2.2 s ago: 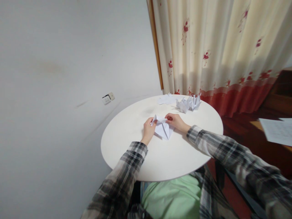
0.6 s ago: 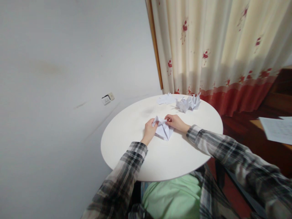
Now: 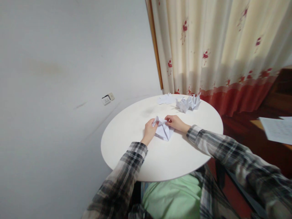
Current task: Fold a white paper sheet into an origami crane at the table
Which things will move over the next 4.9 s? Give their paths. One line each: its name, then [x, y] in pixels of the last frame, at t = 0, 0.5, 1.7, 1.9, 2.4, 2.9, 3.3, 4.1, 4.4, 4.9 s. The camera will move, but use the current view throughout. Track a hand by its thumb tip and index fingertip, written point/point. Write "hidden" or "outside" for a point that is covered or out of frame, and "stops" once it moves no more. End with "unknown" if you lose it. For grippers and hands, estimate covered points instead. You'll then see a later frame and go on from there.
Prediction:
left hand: [158, 122]/[158, 122] [159, 122]/[159, 123] [161, 128]/[162, 124] [161, 127]/[161, 124] stops

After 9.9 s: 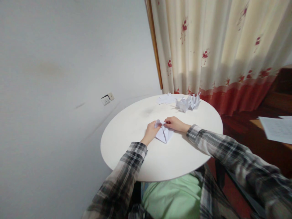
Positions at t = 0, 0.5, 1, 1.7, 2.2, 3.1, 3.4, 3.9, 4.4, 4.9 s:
left hand: [161, 125]/[161, 126] [161, 124]/[161, 125] [162, 123]/[160, 124] [161, 122]/[160, 123] [162, 122]/[160, 123] [160, 121]/[158, 115] stops

